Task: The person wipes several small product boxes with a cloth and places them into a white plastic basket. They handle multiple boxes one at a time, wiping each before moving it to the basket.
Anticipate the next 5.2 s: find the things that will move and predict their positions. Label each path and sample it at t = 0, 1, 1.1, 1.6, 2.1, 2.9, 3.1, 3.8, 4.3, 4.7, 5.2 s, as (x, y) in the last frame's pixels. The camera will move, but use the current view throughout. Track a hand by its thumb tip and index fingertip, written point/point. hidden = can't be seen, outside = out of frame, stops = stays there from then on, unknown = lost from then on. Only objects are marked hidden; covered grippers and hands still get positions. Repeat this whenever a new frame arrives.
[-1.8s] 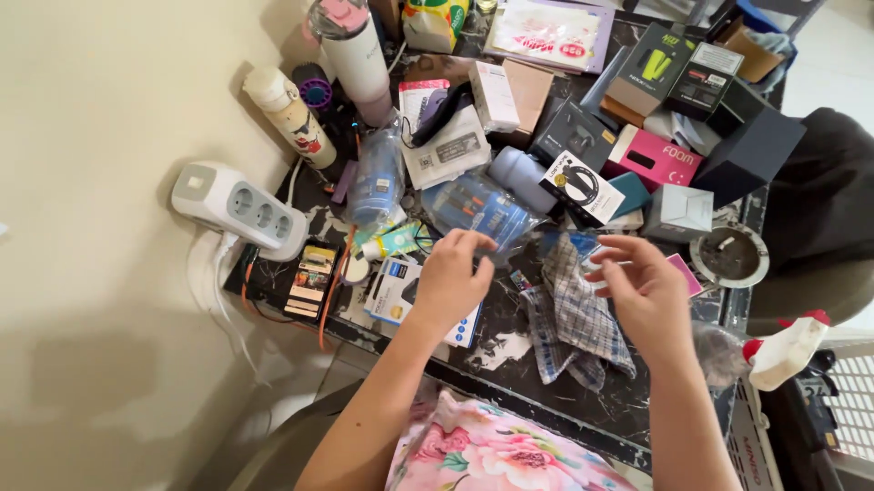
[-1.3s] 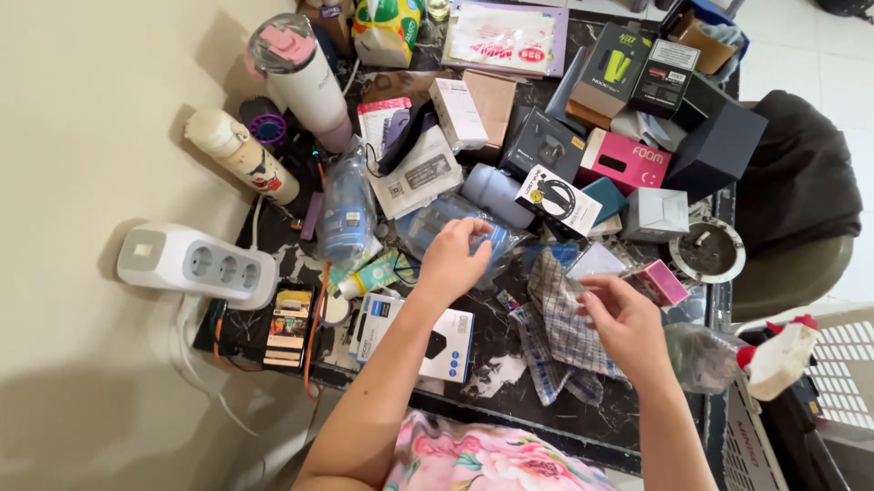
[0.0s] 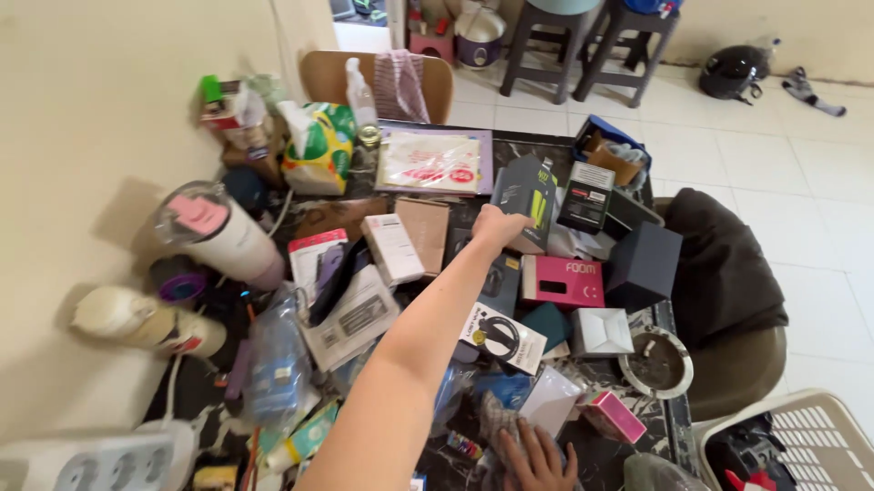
gray plaid cloth: (500, 434) (436, 477) outside outside outside outside outside outside outside outside outside
black and lime green NIXX box: (526, 202) outside outside outside outside outside outside outside outside (393, 490) outside
left hand: (532, 221)/(492, 213) outside/(407, 434) outside/(389, 425) outside/(409, 432) outside/(367, 425) outside/(411, 478) outside outside outside/(436, 478) (394, 468)/(417, 433) outside/(452, 447)
right hand: (511, 460)/(504, 426) outside/(443, 476) outside outside/(520, 437) outside/(483, 483) outside outside/(655, 475) (512, 459)/(496, 431) outside outside (503, 445)/(522, 389)

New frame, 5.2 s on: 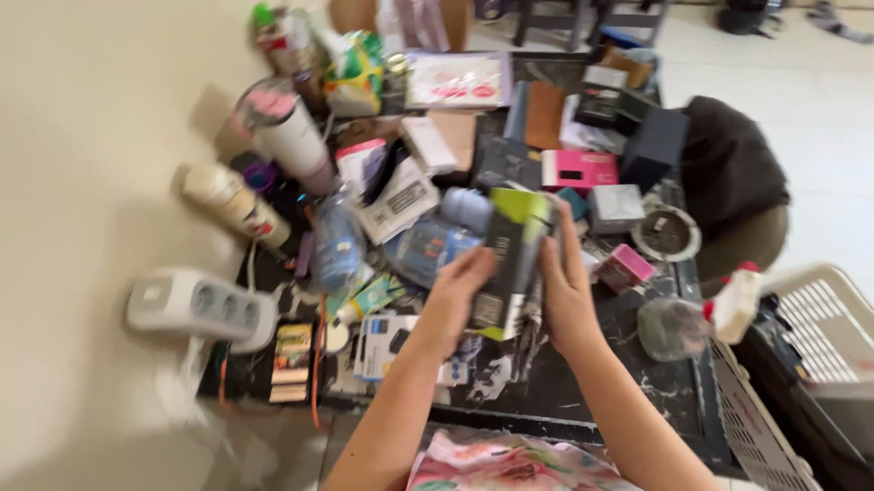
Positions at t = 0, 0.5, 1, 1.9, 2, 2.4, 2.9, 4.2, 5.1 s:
gray plaid cloth: (535, 321) (459, 338) (582, 324) (399, 325) (411, 330) (507, 331) (394, 421) (379, 345) (480, 259)
black and lime green NIXX box: (511, 265) (509, 235) (483, 267) (506, 327) stops
white and blue power bank box: (396, 349) (396, 349) (396, 349) (411, 323) (422, 323) (401, 334) (355, 246) (496, 300) (496, 300)
white car charger box: hidden (346, 343) (346, 343) (346, 343) (346, 343) (346, 343) (346, 343) (424, 342) (409, 321)
left hand: (510, 248)/(511, 232) (540, 267)/(483, 238) (501, 300)/(480, 253) (390, 378)/(376, 319) (389, 382)/(375, 327) (396, 381)/(366, 314) (402, 286)/(336, 263) (392, 378)/(374, 324) (402, 387)/(345, 312)
right hand: (549, 242)/(565, 204) (538, 257)/(535, 243) (631, 304)/(639, 285) (364, 372)/(346, 337) (373, 371)/(367, 338) (495, 301)/(497, 282) (386, 350)/(380, 349) (394, 406)/(373, 338) (514, 233)/(479, 238)

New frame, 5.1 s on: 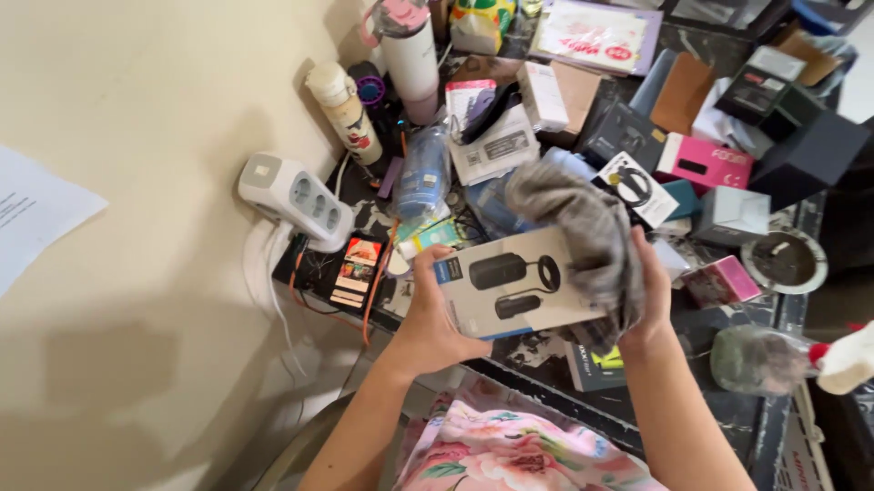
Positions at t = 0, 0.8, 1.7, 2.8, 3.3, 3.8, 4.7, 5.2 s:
gray plaid cloth: (587, 239) (646, 333) (598, 335) stops
white and blue power bank box: (583, 283) (583, 283) (531, 273) outside outside outside outside hidden
white car charger box: (516, 284) (553, 260) (649, 334) outside outside outside outside hidden
left hand: (485, 343)/(449, 257) (503, 322)/(466, 240) (514, 311)/(491, 250) outside outside outside outside outside
right hand: (641, 222)/(595, 217) (652, 335)/(670, 305) (703, 343)/(700, 329) outside/(335, 425) outside (228, 469)/(217, 444) (333, 451)/(324, 412) outside

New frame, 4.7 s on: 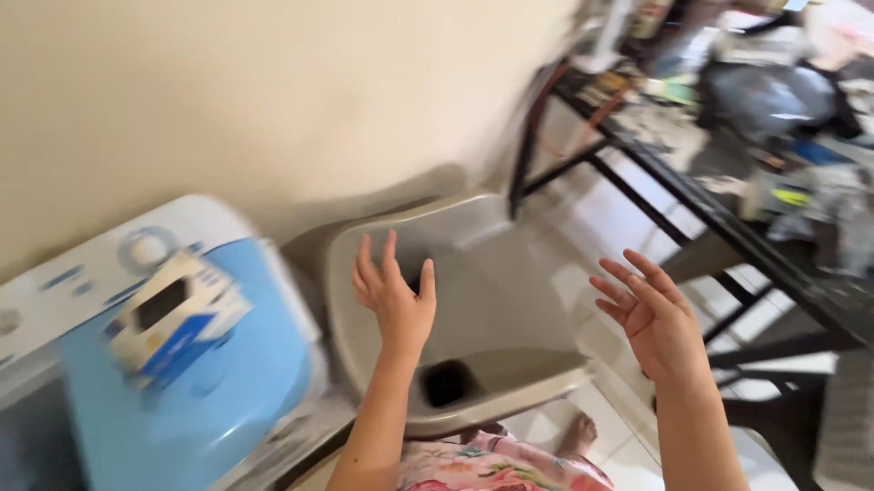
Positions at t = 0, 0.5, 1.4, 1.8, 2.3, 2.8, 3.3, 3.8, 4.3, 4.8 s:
gray plaid cloth: (833, 218) (833, 218) (833, 218) (833, 218) (833, 218) (833, 218) (833, 218) (833, 218) (833, 218) (847, 265)
dark navy square box: outside outside outside outside outside outside outside outside outside (867, 205)
left hand: (427, 263)/(391, 234) (771, 468)/(747, 412) (751, 311)/(765, 297) (588, 228)/(561, 163) (584, 228)/(561, 157) (584, 227)/(560, 152) (748, 228)/(768, 157) (688, 249)/(697, 177) (789, 246)/(767, 212) (856, 186)/(834, 183)
right hand: (637, 283)/(629, 254) outside outside (742, 245)/(730, 237) (752, 214)/(743, 210) (783, 231)/(774, 226) outside outside outside (858, 254)/outside

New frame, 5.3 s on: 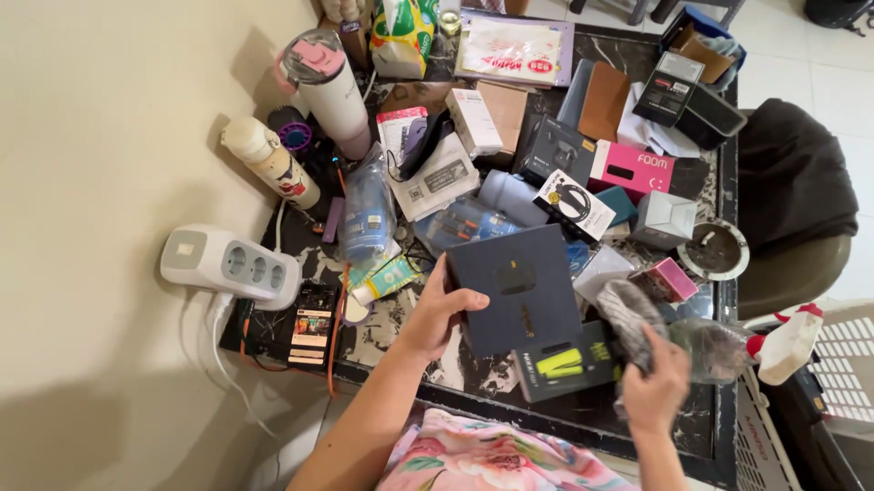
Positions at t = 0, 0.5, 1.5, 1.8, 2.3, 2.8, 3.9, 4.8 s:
gray plaid cloth: (631, 321) (581, 281) (575, 301) (543, 335) (701, 233) (579, 278) (555, 219) (582, 307)
dark navy square box: (513, 291) (534, 311) (509, 274) (491, 225) (618, 232) (529, 309) (511, 252) (497, 263)
left hand: (482, 296)/(479, 259) (555, 337)/(521, 267) (506, 312)/(472, 234) (465, 250)/(460, 213) (545, 258)/(508, 215) (540, 298)/(520, 224) (495, 241)/(495, 227) (474, 249)/(512, 232)
right hand: (639, 367)/(648, 325) (588, 254)/(581, 224) (594, 293)/(590, 257) (580, 298)/(548, 296) (600, 281)/(706, 248) (599, 294)/(578, 251) (558, 250)/(560, 246) (595, 200)/(577, 192)

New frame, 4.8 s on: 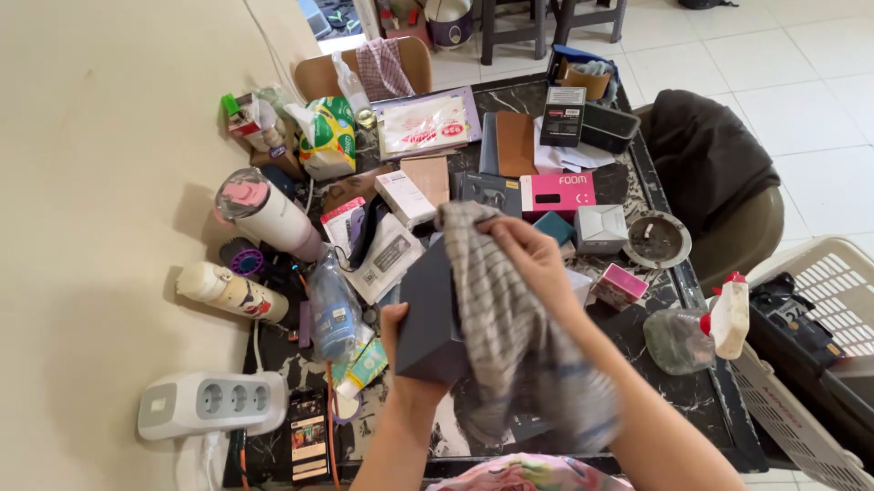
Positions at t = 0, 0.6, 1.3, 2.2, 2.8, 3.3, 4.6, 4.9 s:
gray plaid cloth: (512, 327) (493, 375) (517, 310) (522, 307) (477, 296) (443, 288) stops
dark navy square box: (440, 311) (498, 276) (456, 285) (417, 276) (503, 302) (801, 359) outside (790, 326)
left hand: (410, 307)/(442, 280) (454, 281)/(404, 256) (418, 288)/(468, 267) (344, 287)/(399, 259) (440, 327)/(450, 261) (777, 405)/(721, 298) (828, 446)/(854, 411) (818, 444)/(850, 410)
right hand: (494, 231)/(478, 229) (490, 307)/(517, 239) (501, 272)/(490, 230) (512, 340)/(500, 318) (546, 359)/(547, 308) outside/(824, 343) outside (806, 333)/(808, 309)

